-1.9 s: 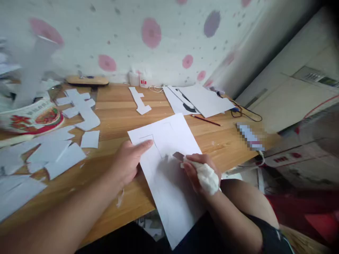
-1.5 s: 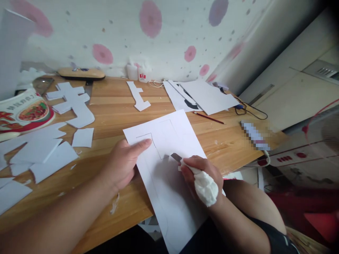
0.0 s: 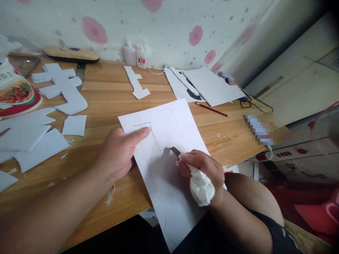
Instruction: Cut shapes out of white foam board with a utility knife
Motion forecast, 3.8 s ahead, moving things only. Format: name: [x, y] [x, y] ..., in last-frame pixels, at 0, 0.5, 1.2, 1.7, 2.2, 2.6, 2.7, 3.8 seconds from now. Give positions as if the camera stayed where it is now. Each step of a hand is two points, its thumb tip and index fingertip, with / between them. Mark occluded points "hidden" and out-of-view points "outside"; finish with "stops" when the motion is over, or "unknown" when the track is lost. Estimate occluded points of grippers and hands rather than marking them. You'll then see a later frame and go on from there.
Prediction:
white foam board with traced outline: [168, 164] [168, 164] [169, 167] [169, 165] [168, 165] [167, 169] [166, 167] [151, 184]
utility knife with white wrapped handle: [191, 171] [190, 173] [192, 177] [194, 182] [196, 186] [196, 187] [198, 187] [227, 162]
left hand: [152, 127]/[152, 119] [152, 126]/[153, 118] [153, 127]/[154, 120] [153, 127]/[153, 119] [153, 128]/[152, 120] [154, 128]/[151, 120] [155, 129]/[150, 119] [167, 120]/[165, 109]
right hand: [182, 162]/[180, 161] [183, 166]/[180, 162] [184, 172]/[181, 167] [185, 177]/[183, 173] [187, 177]/[185, 178] [185, 177]/[185, 178] [187, 176]/[188, 177] [211, 156]/[211, 153]

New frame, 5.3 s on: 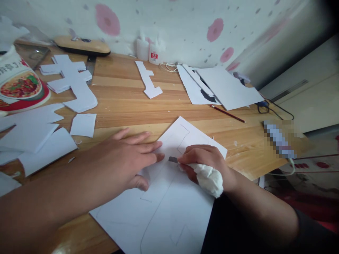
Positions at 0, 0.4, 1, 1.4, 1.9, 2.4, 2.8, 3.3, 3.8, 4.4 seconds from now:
white foam board with traced outline: [162, 194] [161, 193] [161, 195] [161, 192] [164, 193] [175, 163] stops
utility knife with white wrapped handle: [198, 172] [199, 174] [206, 178] [227, 150] [260, 173] [204, 102] [211, 170] [205, 174] [203, 183] [206, 189]
left hand: [148, 184]/[162, 159] [145, 185]/[163, 159] [143, 181]/[163, 157] [144, 180]/[163, 156] [144, 160]/[149, 152] [157, 193]/[158, 194] [160, 182]/[169, 185] [156, 181]/[169, 182] [157, 180]/[170, 179] [157, 179]/[166, 178]
right hand: [182, 167]/[181, 167] [184, 169]/[185, 171] [187, 172]/[190, 176] [209, 146]/[213, 144] [239, 167]/[241, 165] [190, 108]/[194, 107] [195, 167]/[197, 163] [186, 170]/[187, 166] [185, 175]/[186, 174] [191, 181]/[191, 180]

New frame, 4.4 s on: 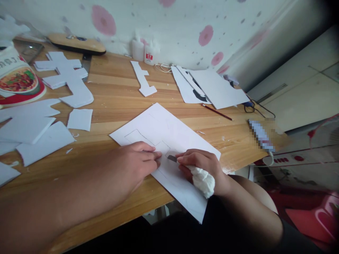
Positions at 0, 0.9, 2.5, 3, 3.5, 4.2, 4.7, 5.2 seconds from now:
white foam board with traced outline: [167, 155] [167, 155] hidden hidden [172, 151] [162, 151] [175, 152] [177, 154]
utility knife with white wrapped handle: [193, 174] [203, 180] [221, 195] [226, 198] [257, 158] [224, 174] [218, 162] [187, 152]
right hand: [181, 168]/[181, 167] [187, 173]/[189, 172] [203, 187]/[206, 189] [206, 193]/[209, 191] [234, 154]/[237, 154] [207, 171]/[207, 168] [200, 163]/[198, 156] [173, 161]/[172, 156]

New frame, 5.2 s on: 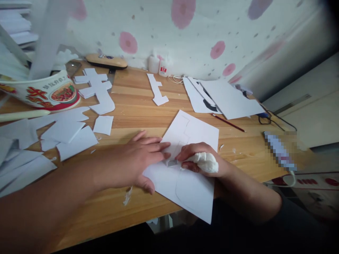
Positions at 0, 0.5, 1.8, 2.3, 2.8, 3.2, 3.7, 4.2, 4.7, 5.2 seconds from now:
white foam board with traced outline: [185, 162] [185, 162] [186, 162] [186, 162] [186, 161] [188, 162] [181, 158] [178, 154] stops
utility knife with white wrapped handle: [196, 162] [197, 164] [200, 168] [202, 166] [230, 138] [242, 158] [225, 190] [217, 187] [210, 195] [210, 198]
left hand: [155, 194]/[168, 156] [156, 193]/[171, 159] [158, 192]/[172, 161] [157, 193]/[171, 162] [154, 192]/[168, 162] [159, 180]/[159, 167] [168, 212]/[180, 185] [167, 210]/[180, 177] stops
right hand: [182, 170]/[181, 165] [181, 170]/[180, 167] [187, 171]/[188, 172] [190, 170]/[190, 171] [217, 140]/[218, 138] [228, 155]/[230, 154] [209, 179]/[210, 176] [202, 174]/[202, 173] [197, 183]/[197, 181] [198, 188]/[198, 186]

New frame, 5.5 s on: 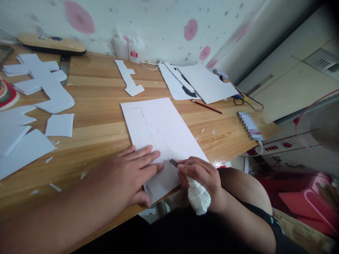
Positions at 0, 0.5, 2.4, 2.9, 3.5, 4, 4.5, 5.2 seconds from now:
utility knife with white wrapped handle: [191, 183] [193, 190] [234, 182] [218, 165] [218, 168] [217, 169] [217, 169] [158, 93]
left hand: [152, 204]/[162, 165] [152, 202]/[161, 166] [146, 162]/[142, 152] [134, 151]/[135, 137] [141, 162]/[136, 139] [140, 162]/[136, 139] [141, 162]/[137, 139] [138, 111]/[141, 111]
right hand: [180, 176]/[178, 175] [183, 178]/[181, 183] [217, 169]/[216, 167] [207, 157]/[206, 155] [207, 159]/[205, 158] [205, 160]/[204, 158] [205, 161]/[204, 159] [150, 93]/[152, 93]

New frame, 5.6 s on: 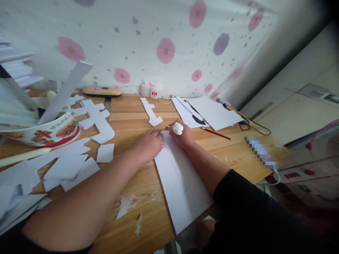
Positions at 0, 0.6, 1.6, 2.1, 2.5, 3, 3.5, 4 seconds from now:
utility knife with white wrapped handle: [174, 128] [173, 131] [178, 139] [181, 143] [183, 147] [186, 153] [188, 158] [192, 164]
right hand: [169, 127]/[170, 128] [169, 131]/[171, 132] [173, 138]/[174, 138] [175, 142]/[176, 142] [177, 146]/[178, 146] [180, 152]/[181, 152] [182, 157]/[183, 157] [185, 162]/[186, 162]

